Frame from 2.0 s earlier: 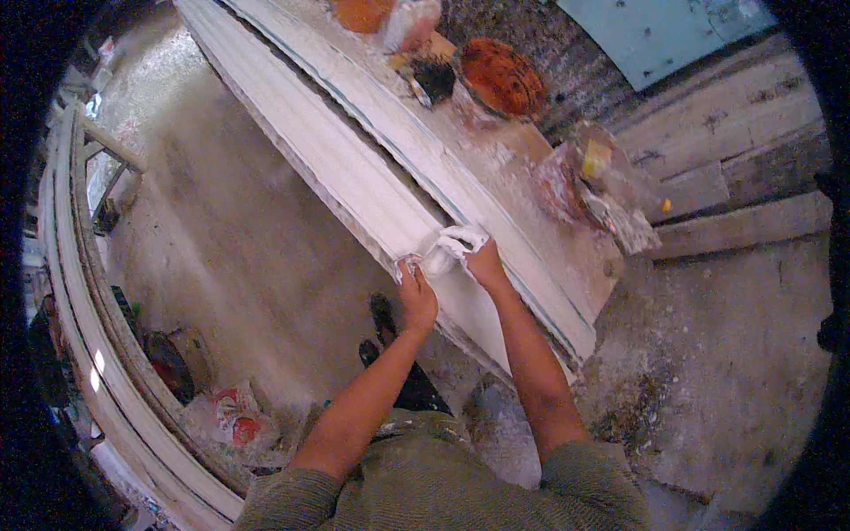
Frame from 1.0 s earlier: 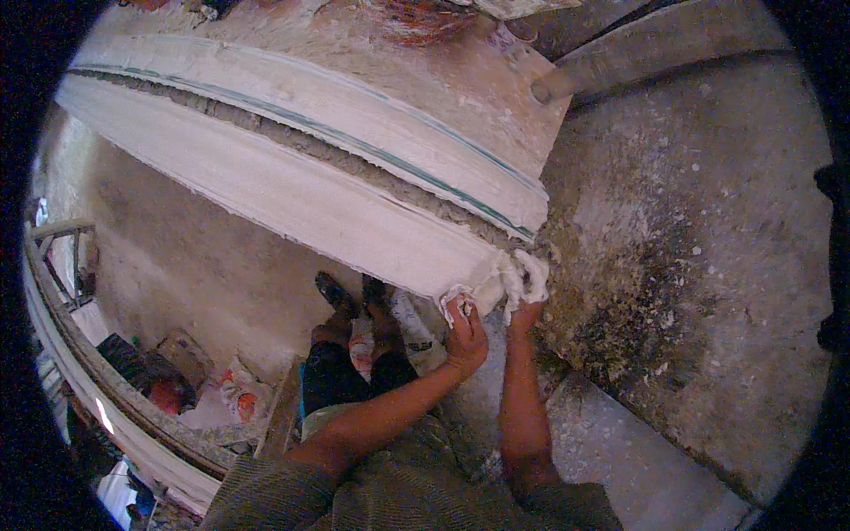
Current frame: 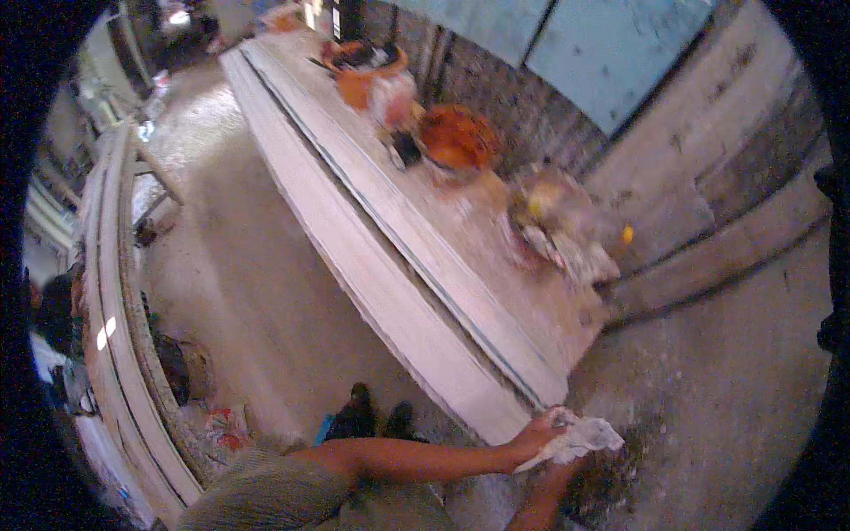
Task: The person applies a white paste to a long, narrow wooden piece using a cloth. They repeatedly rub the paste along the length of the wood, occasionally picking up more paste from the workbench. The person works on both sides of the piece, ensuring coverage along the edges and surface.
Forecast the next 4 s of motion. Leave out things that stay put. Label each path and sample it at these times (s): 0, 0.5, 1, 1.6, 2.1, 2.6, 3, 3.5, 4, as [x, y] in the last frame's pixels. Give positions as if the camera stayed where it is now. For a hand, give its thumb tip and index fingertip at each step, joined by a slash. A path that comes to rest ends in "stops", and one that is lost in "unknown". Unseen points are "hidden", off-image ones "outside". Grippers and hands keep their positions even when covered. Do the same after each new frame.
paste-covered flexible scraper sheet: [574, 439] [233, 250] [163, 189] [159, 112] [181, 82] [199, 73] [212, 60] [225, 47] [231, 42]
left hand: [560, 428]/[564, 415] [222, 251]/[227, 243] [154, 191]/[160, 185] [153, 115]/[159, 113] [174, 81]/[179, 81] [193, 72]/[201, 69] [206, 58]/[213, 56] [222, 45]/[229, 42] [232, 37]/[238, 37]
right hand: [565, 426]/[572, 419] [483, 247]/[490, 243] [367, 146]/[374, 144] [295, 90]/[296, 88] [264, 58]/[269, 57] [257, 52]/[262, 52] [255, 54]/[263, 55] [278, 79]/[280, 82] [292, 53]/[296, 49]

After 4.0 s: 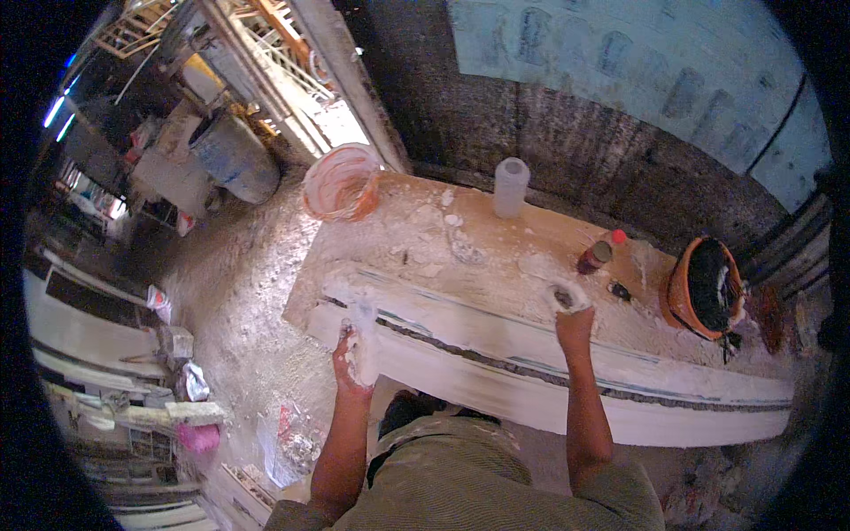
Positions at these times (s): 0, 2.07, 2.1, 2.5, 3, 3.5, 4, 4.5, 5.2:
paste-covered flexible scraper sheet: [360, 342] [452, 294] [450, 288] [372, 289] [319, 315] [301, 361] [264, 368] [215, 343] [225, 363]
left hand: [350, 332]/[354, 316] [443, 287]/[441, 273] [438, 281]/[438, 268] [360, 289]/[363, 279] [307, 316]/[315, 307] [288, 360]/[294, 354] [256, 374]/[264, 365] [210, 346]/[219, 340] [216, 365]/[224, 359]
right hand: [551, 301]/[553, 290] [437, 322]/[441, 301] [437, 321]/[439, 303] [513, 332]/[523, 328] [503, 330]/[506, 324] [506, 330]/[513, 329] [472, 323]/[478, 326] [313, 270]/[312, 264] [292, 263]/[295, 251]

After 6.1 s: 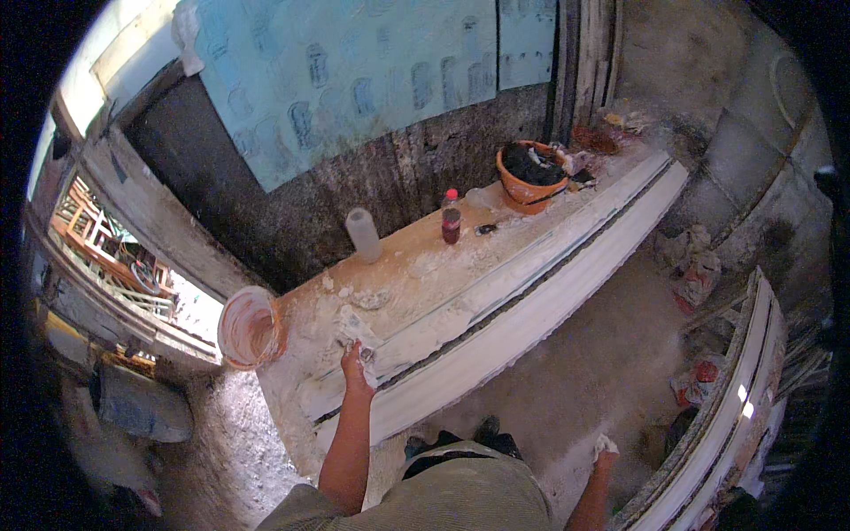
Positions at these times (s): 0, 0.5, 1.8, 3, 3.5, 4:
paste-covered flexible scraper sheet: [357, 337] [402, 264] [411, 238] stops
curved plaster-crusted scraper: [425, 263] hidden [445, 281] [366, 406] [299, 387] [310, 386]
left hand: [358, 342]/[357, 338] [403, 269]/[396, 271] [456, 271]/[446, 273] [364, 399]/[357, 398] [298, 405]/[295, 413] [310, 392]/[310, 399]
right hand: [600, 442]/[602, 438] [603, 467]/[603, 464] [632, 344]/[631, 347] [397, 297]/[396, 293] [317, 367]/[311, 364] [305, 376]/[301, 372]

